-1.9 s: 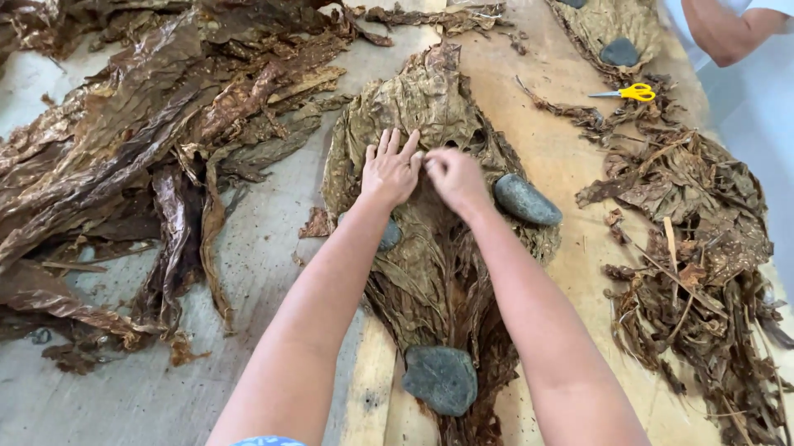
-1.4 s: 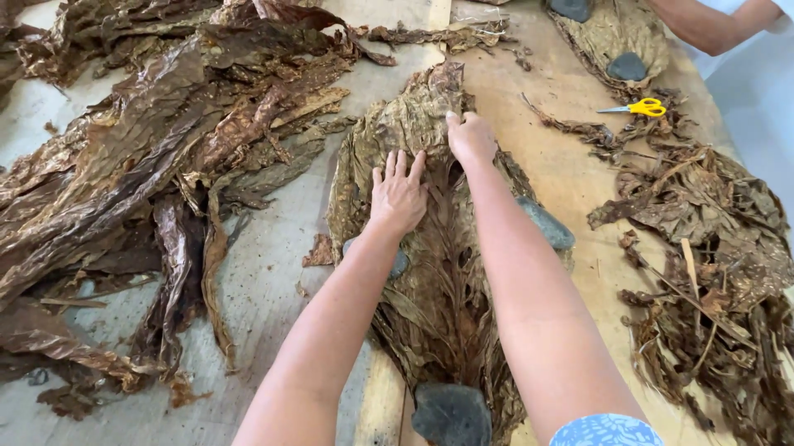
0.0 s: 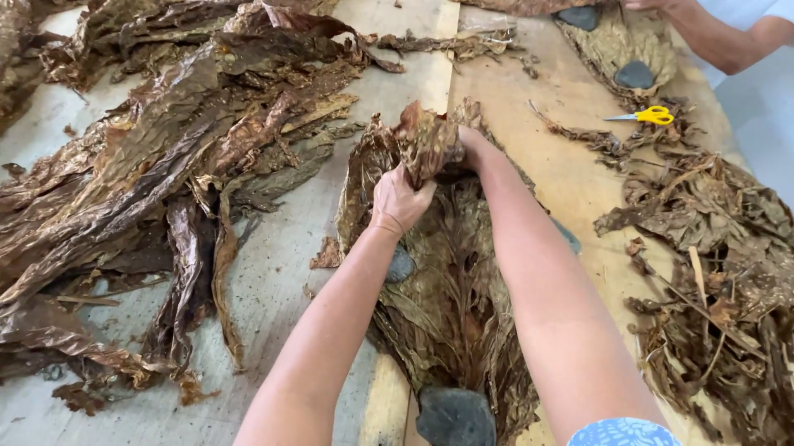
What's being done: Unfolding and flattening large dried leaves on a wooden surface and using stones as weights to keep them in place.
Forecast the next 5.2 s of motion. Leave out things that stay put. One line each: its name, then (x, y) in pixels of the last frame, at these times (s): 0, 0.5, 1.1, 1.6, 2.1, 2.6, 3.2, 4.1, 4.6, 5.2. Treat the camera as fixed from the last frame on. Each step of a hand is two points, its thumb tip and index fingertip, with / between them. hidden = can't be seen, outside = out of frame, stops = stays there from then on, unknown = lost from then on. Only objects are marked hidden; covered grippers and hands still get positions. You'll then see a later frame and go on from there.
broad tan dried leaf: (434, 223) (437, 229) (456, 233) (456, 229) (455, 215) (467, 187) (470, 185) (472, 191) (473, 193) (468, 212)
angular dark gray stone: hidden hidden (605, 211) (619, 232) stops
left hand: (432, 180)/(422, 178) (433, 181)/(423, 176) (437, 173)/(427, 174) (445, 154)/(446, 150) (463, 105)/(430, 44) (473, 28)/(478, 25) (447, 16)/(443, 11) (418, 95)/(432, 78) (402, 57)/(403, 46) (420, 121)/(417, 135)
right hand: (448, 128)/(443, 128) (452, 132)/(445, 124) (588, 227)/(611, 203) (476, 193)/(508, 140) (473, 148)/(476, 114) (534, 83)/(516, 76) (612, 78)/(595, 96) (741, 98)/(705, 88) (763, 126)/(720, 118) (761, 105)/(718, 109)

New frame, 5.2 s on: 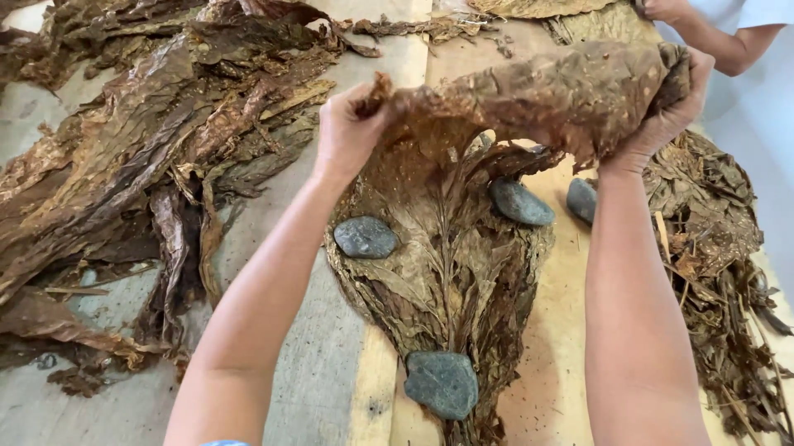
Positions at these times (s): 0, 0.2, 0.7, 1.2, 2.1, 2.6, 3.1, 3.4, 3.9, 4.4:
broad tan dried leaf: (444, 186) (448, 183) (426, 179) (427, 205) (420, 185) (428, 202) (421, 198) (426, 196) stops
oblong gray-green stone: (522, 203) (522, 203) (522, 203) (522, 203) (520, 194) (598, 193) (669, 209) (655, 198) (638, 194) (632, 202)
left hand: (393, 100)/(392, 114) (348, 97)/(360, 105) (343, 98)/(333, 109) (341, 122)/(330, 126) (484, 213)/(480, 213) (520, 229)/(507, 211) (509, 206)/(500, 206) (522, 201)/(521, 198) (517, 206)/(501, 192) (522, 176)/(507, 172)
right hand: (703, 67)/(667, 74) (696, 65)/(672, 68) (537, 59)/(559, 54) (501, 139)/(506, 144) (504, 227)/(513, 184) (601, 174)/(580, 175) (688, 186)/(650, 186) (677, 175)/(643, 176) (657, 172)/(625, 172) (666, 181)/(624, 185)

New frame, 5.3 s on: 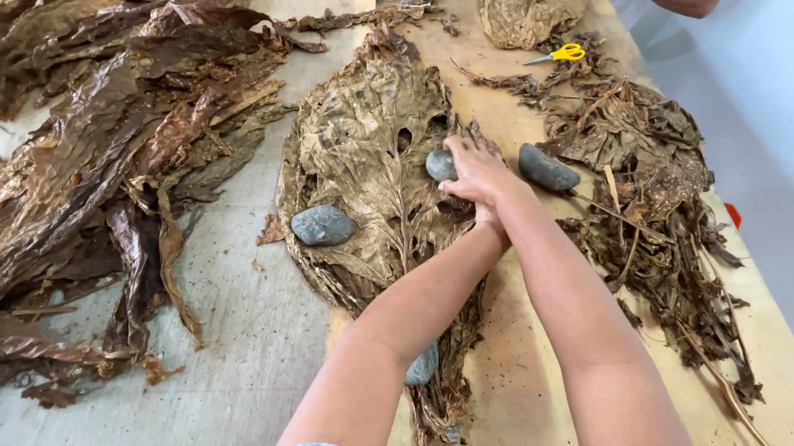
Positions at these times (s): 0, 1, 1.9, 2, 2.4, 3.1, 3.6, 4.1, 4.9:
broad tan dried leaf: (385, 186) (370, 194) stops
left hand: (505, 223)/(504, 208) (463, 279)/(461, 232) (451, 272)/(436, 226) (450, 276)/(436, 227) stops
right hand: (443, 192)/(446, 155) (427, 184)/(448, 150) (399, 208)/(396, 202) (398, 209)/(394, 203) (399, 211)/(395, 203) (404, 210)/(398, 202) stops

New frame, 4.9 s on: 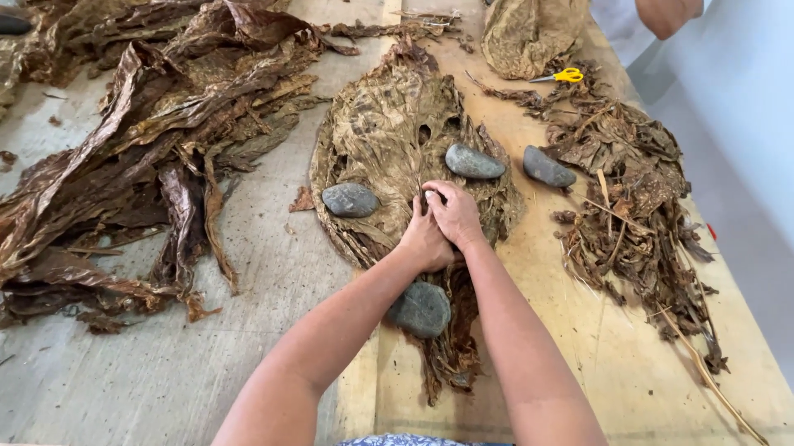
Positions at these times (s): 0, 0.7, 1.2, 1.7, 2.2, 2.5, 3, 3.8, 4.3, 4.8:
left hand: (467, 257)/(453, 213) (469, 252)/(458, 214) (470, 254)/(457, 216) (471, 253)/(459, 215) (474, 254)/(459, 221) (472, 233)/(454, 228) (468, 265)/(462, 224) (439, 122)/(424, 100) (415, 113)/(408, 100) (443, 158)/(431, 134)
right hand: (429, 193)/(423, 187) (431, 191)/(424, 185) (431, 192)/(425, 188) (430, 193)/(425, 188) (429, 188)/(425, 183) (391, 176)/(394, 144) (382, 172)/(395, 147) (398, 176)/(402, 153) (396, 163)/(398, 144) (521, 177)/(534, 144)

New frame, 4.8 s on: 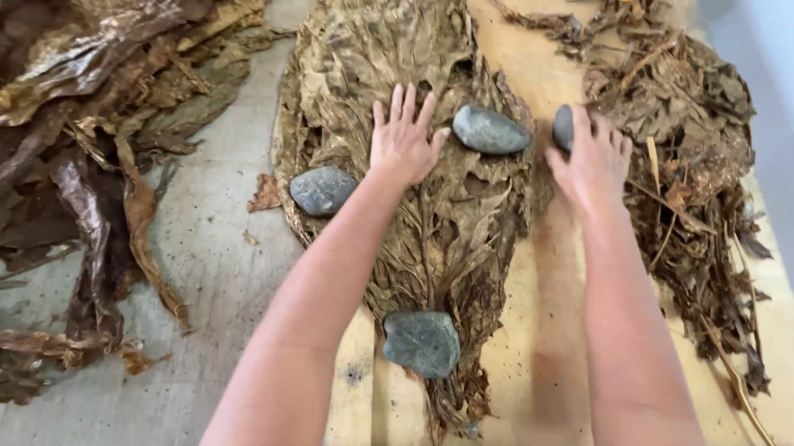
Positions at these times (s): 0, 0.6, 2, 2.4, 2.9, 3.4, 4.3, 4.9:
angular dark gray stone: (567, 128) (573, 106) (409, 6) stops
left hand: (448, 129)/(432, 91) (447, 135)/(432, 99) (436, 122)/(412, 87) (381, 146)/(349, 109) (380, 141)/(349, 105) (379, 150)/(350, 110) (374, 150)/(343, 108) (369, 152)/(346, 114)
right hand: (547, 152)/(570, 106) (561, 134)/(588, 85) (552, 148)/(556, 133) (551, 149)/(553, 136) (550, 154)/(551, 138) (555, 152)/(550, 143) (589, 119)/(592, 116) (549, 126)/(542, 114)

